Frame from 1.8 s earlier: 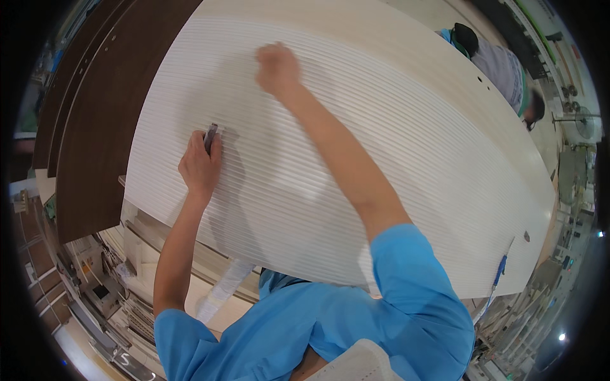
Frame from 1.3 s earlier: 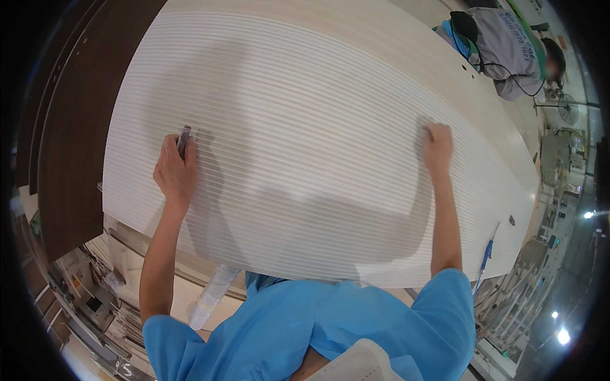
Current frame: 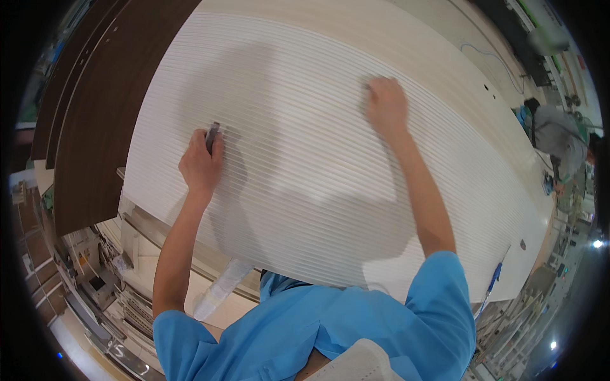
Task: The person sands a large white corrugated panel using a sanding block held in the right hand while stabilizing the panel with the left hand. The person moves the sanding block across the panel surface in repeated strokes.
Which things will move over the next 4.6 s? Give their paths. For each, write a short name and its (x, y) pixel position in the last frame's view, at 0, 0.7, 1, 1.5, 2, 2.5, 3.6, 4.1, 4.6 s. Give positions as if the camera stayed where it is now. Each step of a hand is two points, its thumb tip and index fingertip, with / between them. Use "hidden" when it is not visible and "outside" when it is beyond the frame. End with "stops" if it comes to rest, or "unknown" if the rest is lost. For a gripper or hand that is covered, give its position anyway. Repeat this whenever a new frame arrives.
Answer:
small gray sanding block: (212, 136) (203, 138) stops
small gray sanding block: (370, 88) (459, 154) (459, 152) (458, 147) (358, 82) (408, 111) (356, 72) (442, 128) hidden
left hand: (217, 136)/(208, 140) (210, 137)/(200, 143) stops
right hand: (370, 94)/(367, 88) (453, 152)/(449, 144) (305, 71)/(298, 66) (453, 145)/(454, 142) (359, 89)/(355, 81) (407, 118)/(403, 111) (353, 78)/(353, 72) (439, 135)/(437, 129) (275, 49)/(269, 47)

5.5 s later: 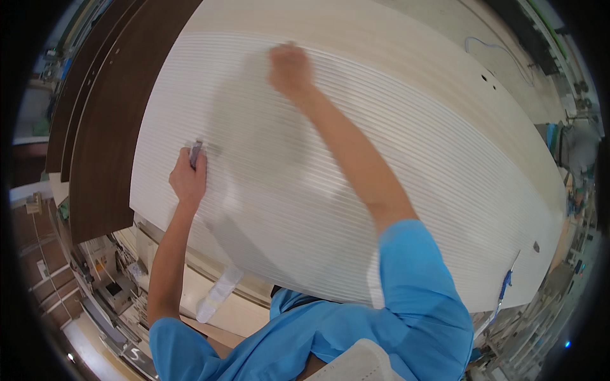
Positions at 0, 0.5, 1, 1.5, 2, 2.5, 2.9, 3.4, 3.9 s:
small gray sanding block: hidden (466, 142) (465, 141) (464, 141) (297, 52) (473, 138) (311, 48) (454, 123) hidden
right hand: (282, 67)/(280, 63) (459, 140)/(460, 134) (281, 63)/(276, 58) (457, 136)/(458, 131) (306, 61)/(300, 57) (466, 134)/(466, 127) (318, 54)/(312, 51) (449, 122)/(447, 117) (285, 52)/(281, 50)

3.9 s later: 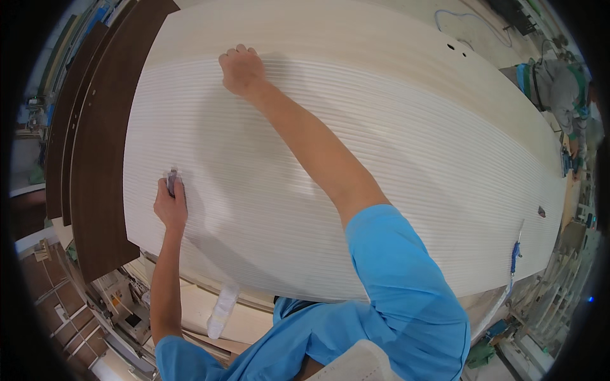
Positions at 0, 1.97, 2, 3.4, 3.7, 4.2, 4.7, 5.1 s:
small gray sanding block: (172, 182) (161, 175) (162, 175) (258, 238) (268, 241) (273, 240) (274, 248) (257, 236)
small gray sanding block: hidden (428, 154) (411, 166) (440, 282) (440, 277) stops
left hand: (177, 177)/(171, 184) (167, 174)/(159, 176) (168, 173)/(160, 175) (270, 238)/(254, 232) (280, 242)/(261, 235) (280, 237)/(265, 232) (277, 244)/(264, 241) (267, 238)/(250, 230)
right hand: (239, 66)/(236, 65) (440, 158)/(437, 153) (418, 174)/(415, 168) (441, 283)/(441, 280) (440, 279)/(439, 277) (352, 270)/(348, 272) (439, 279)/(433, 276) (392, 280)/(386, 279)

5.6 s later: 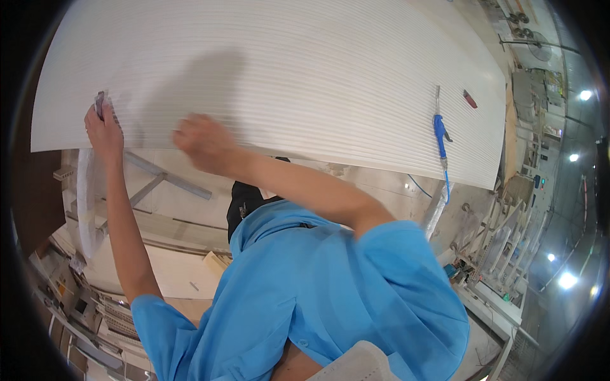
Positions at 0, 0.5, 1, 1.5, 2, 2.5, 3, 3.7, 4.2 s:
small gray sanding block: (100, 105) (101, 102) (101, 101) (101, 110) (103, 113) (97, 109) (181, 236) (213, 207) (211, 231)
small gray sanding block: (327, 145) (336, 147) (302, 142) (297, 139) (308, 141) (319, 142) (329, 143) (348, 145) (229, 117)
left hand: (105, 102)/(97, 103) (107, 102)/(98, 104) (107, 101)/(98, 102) (104, 102)/(99, 107) (104, 104)/(100, 107) (102, 108)/(98, 111) (183, 230)/(177, 226) (215, 204)/(217, 209) (213, 228)/(219, 232)
right hand: (198, 147)/(190, 143) (331, 159)/(323, 147) (298, 150)/(291, 145) (299, 141)/(294, 136) (229, 127)/(219, 125) (176, 124)/(170, 123) (328, 147)/(316, 136) (346, 147)/(346, 145) (226, 118)/(220, 116)

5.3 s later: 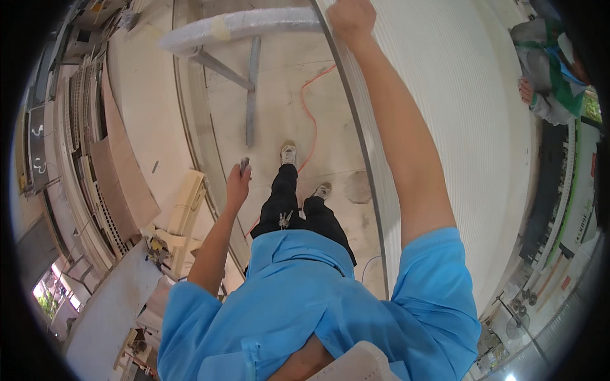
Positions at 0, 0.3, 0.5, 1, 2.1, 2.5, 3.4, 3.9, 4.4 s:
small gray sanding block: (244, 166) (250, 156) (269, 172) (257, 172) (252, 185) (228, 176) (255, 192) (262, 186) (255, 199)
small gray sanding block: (385, 159) (383, 154) (395, 276) hidden (394, 182) (399, 193) (407, 218) (403, 225) (389, 132)
left hand: (248, 166)/(244, 172) (256, 157)/(253, 164) (274, 174)/(268, 179) (263, 175)/(259, 178) (257, 186)/(252, 192) (235, 176)/(233, 182) (260, 194)/(256, 199) (267, 188)/(262, 193) (260, 199)/(257, 206)
right hand: (345, 8)/(343, 6) (385, 159)/(384, 153) (395, 273)/(397, 265) (367, 103)/(366, 97) (392, 179)/(394, 178) (347, 6)/(344, 4) (402, 217)/(405, 214) (399, 220)/(404, 218) (386, 135)/(389, 132)

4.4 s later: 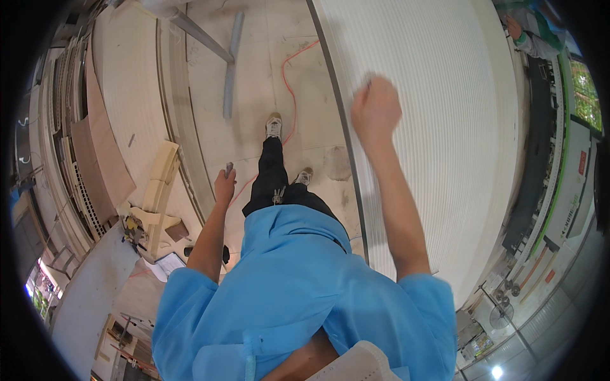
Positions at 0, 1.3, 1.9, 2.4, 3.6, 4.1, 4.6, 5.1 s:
small gray sanding block: (229, 169) (230, 144) (250, 158) (240, 150) (245, 149) (248, 157) (220, 144) (256, 166)
small gray sanding block: (368, 87) hidden (384, 240) hidden (385, 242) (378, 190) hidden hidden
left hand: (233, 168)/(230, 176) (236, 146)/(231, 151) (255, 160)/(247, 163) (244, 153)/(239, 159) (250, 153)/(244, 156) (252, 160)/(245, 165) (226, 146)/(221, 152) (261, 168)/(255, 173)
right hand: (365, 90)/(368, 87) (361, 118)/(363, 111) (380, 238)/(383, 235) (370, 176)/(373, 173) (383, 238)/(385, 236) (379, 188)/(383, 187) (362, 92)/(365, 87) (378, 206)/(381, 200)

